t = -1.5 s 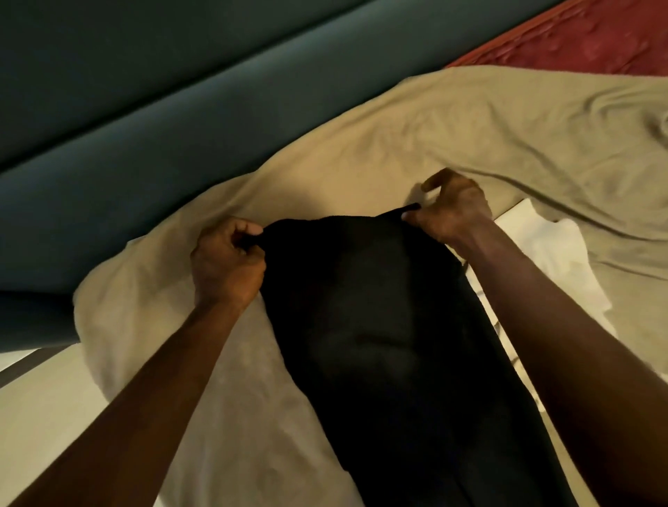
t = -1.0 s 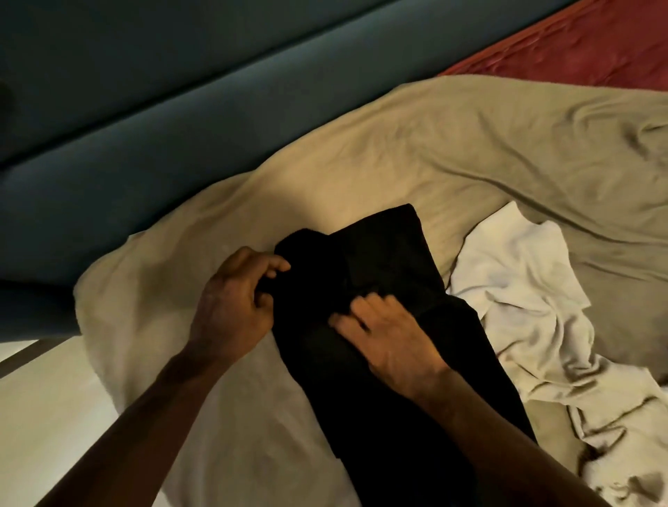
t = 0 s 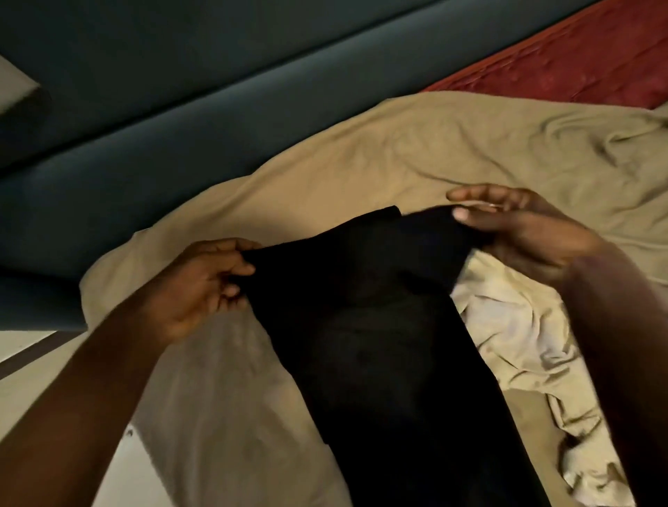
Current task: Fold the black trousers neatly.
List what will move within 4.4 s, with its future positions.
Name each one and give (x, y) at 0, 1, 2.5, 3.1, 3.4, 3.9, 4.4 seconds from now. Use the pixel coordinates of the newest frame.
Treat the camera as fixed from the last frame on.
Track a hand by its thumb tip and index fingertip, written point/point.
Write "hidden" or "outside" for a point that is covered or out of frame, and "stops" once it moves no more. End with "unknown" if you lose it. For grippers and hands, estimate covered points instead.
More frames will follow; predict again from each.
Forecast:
black trousers: (402, 371) (392, 390) (445, 481) outside outside hidden hidden
left hand: (262, 282)/(273, 263) (338, 416)/(328, 436) (376, 506)/(376, 505) outside outside unknown
right hand: (450, 224)/(445, 204) (474, 373)/(488, 371) (508, 435)/(504, 437) (532, 492)/(528, 495) outside/(550, 502) unknown

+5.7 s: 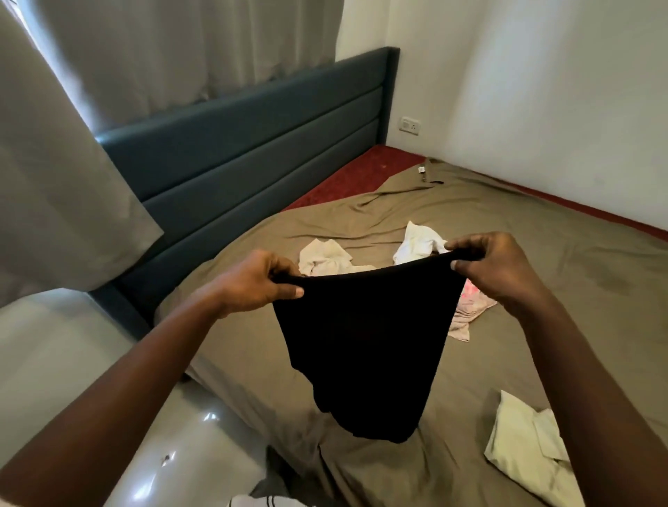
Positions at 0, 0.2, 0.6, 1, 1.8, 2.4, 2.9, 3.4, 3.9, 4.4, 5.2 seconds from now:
black trousers: (371, 345) (336, 325) (288, 304) (284, 305) (300, 310) (303, 316) (305, 310) (294, 309) (293, 313) (298, 313) (293, 316)
left hand: (298, 294)/(307, 287) (279, 287)/(280, 287) (236, 275)/(236, 277) (245, 290)/(245, 285) (333, 352)/(331, 344) (315, 346)/(316, 342) (292, 326)/(290, 323) (279, 313)/(279, 309) (339, 330)/(333, 312) (318, 371)/(317, 362) (310, 380)/(311, 374)
right hand: (455, 267)/(445, 249) (386, 253)/(380, 249) (302, 253)/(305, 255) (299, 270)/(301, 266) (328, 387)/(344, 373) (356, 391)/(359, 385) (376, 331)/(379, 335) (306, 327)/(309, 313) (364, 337)/(368, 334) (360, 326)/(363, 330) (360, 346)/(364, 349)

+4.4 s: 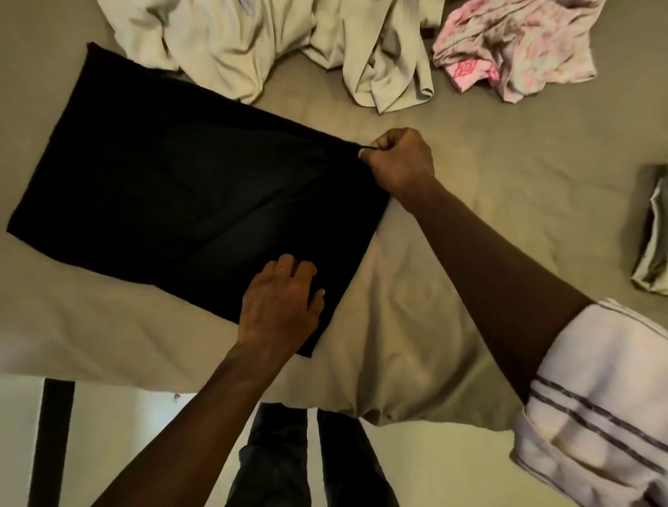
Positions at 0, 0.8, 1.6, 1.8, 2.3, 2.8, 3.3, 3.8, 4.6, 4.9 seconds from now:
black trousers: (204, 193) (195, 207) (208, 208) (204, 210) (223, 221) (223, 215) (208, 216) (220, 232) (187, 218) (213, 240)
left hand: (320, 293)/(308, 274) (319, 332)/(310, 307) (237, 297)/(240, 275) (243, 296)/(247, 289) (175, 138)/(186, 120) (167, 115)/(118, 82) (107, 151)/(60, 135) (53, 200)/(37, 212) (24, 210)/(23, 188) (145, 289)/(134, 229)
right hand: (361, 150)/(370, 159) (377, 197)/(388, 200) (304, 318)/(280, 281) (281, 297)/(303, 283) (316, 214)/(342, 193) (245, 276)/(259, 216) (257, 287)/(259, 268) (105, 77)/(144, 67) (82, 43)/(76, 48) (243, 128)/(227, 123)

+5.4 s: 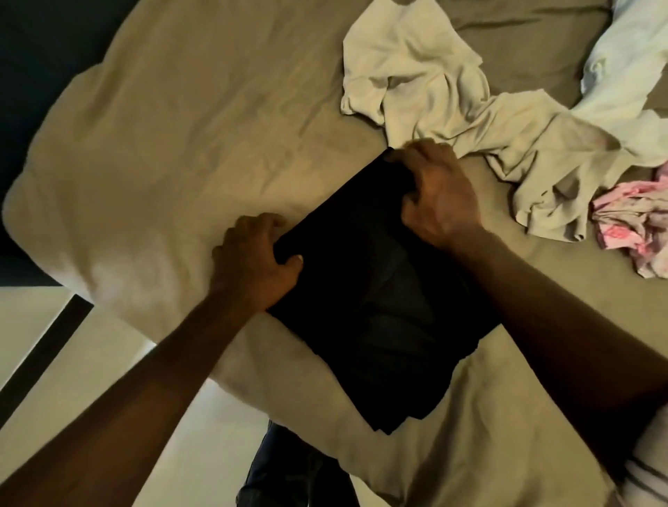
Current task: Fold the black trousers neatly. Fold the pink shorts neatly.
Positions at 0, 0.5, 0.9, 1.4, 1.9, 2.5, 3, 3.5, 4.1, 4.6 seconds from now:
black trousers: (376, 293) (356, 236) (380, 264) (375, 280) (372, 290) outside outside outside hidden hidden
pink diamond-patterned shorts: (621, 232) (621, 232) (621, 232) (621, 232) (621, 232) (621, 232) (621, 232) (621, 232) (621, 232) outside
pale pink floral garment: (642, 220) (642, 220) (642, 220) (642, 220) (642, 220) (642, 220) (642, 220) (642, 220) (642, 220) outside
left hand: (300, 258)/(282, 227) (261, 186)/(270, 174) (311, 299)/(327, 256) (375, 299)/(360, 252) (345, 295)/(322, 287) outside outside outside (610, 299)/(585, 244) (526, 254)/(510, 199)
right hand: (410, 197)/(392, 159) (398, 130)/(397, 108) (485, 276)/(476, 256) (374, 285)/(371, 242) (413, 263)/(437, 250) outside outside outside outside outside

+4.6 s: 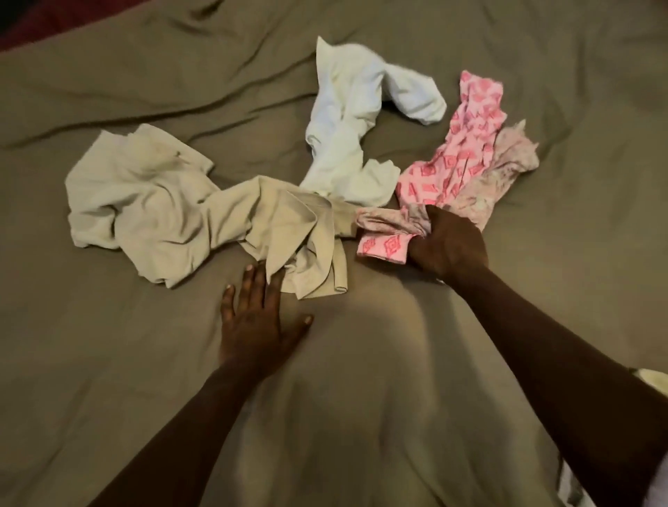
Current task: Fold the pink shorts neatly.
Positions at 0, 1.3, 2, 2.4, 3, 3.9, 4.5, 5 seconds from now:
pink diamond-patterned shorts: (454, 157) outside hidden hidden hidden outside outside hidden
pale pink floral garment: (491, 183) (595, 182) (487, 272) stops

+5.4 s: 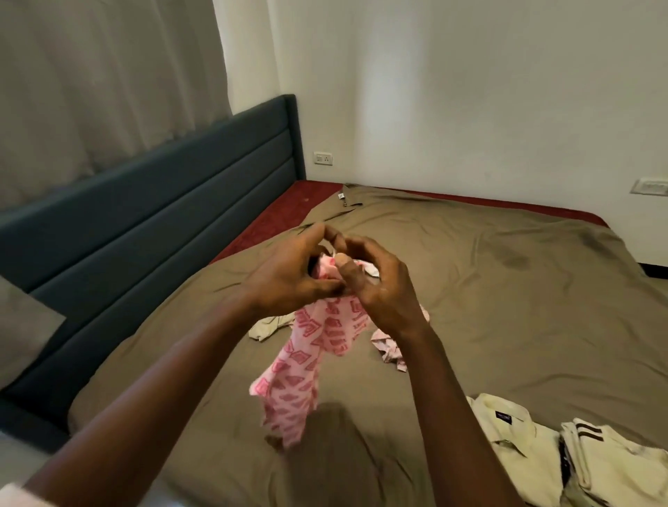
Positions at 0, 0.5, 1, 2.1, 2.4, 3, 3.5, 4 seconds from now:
pink diamond-patterned shorts: (308, 345) (325, 311) (312, 319) (209, 284) (255, 373) (268, 394) (264, 391) (262, 381)
left hand: (344, 283)/(343, 248) (306, 346)/(292, 304) (255, 290)/(263, 290) (167, 292)/(168, 292) (228, 418)/(231, 424) (249, 439)/(241, 452) (227, 404)/(222, 419) (216, 393)/(213, 397)
right hand: (340, 255)/(337, 246) (315, 235)/(331, 255) (357, 252)/(373, 244) (287, 305)/(278, 297) (326, 409)/(329, 411) (344, 465)/(347, 457) (238, 458)/(242, 442) (277, 400)/(287, 399)

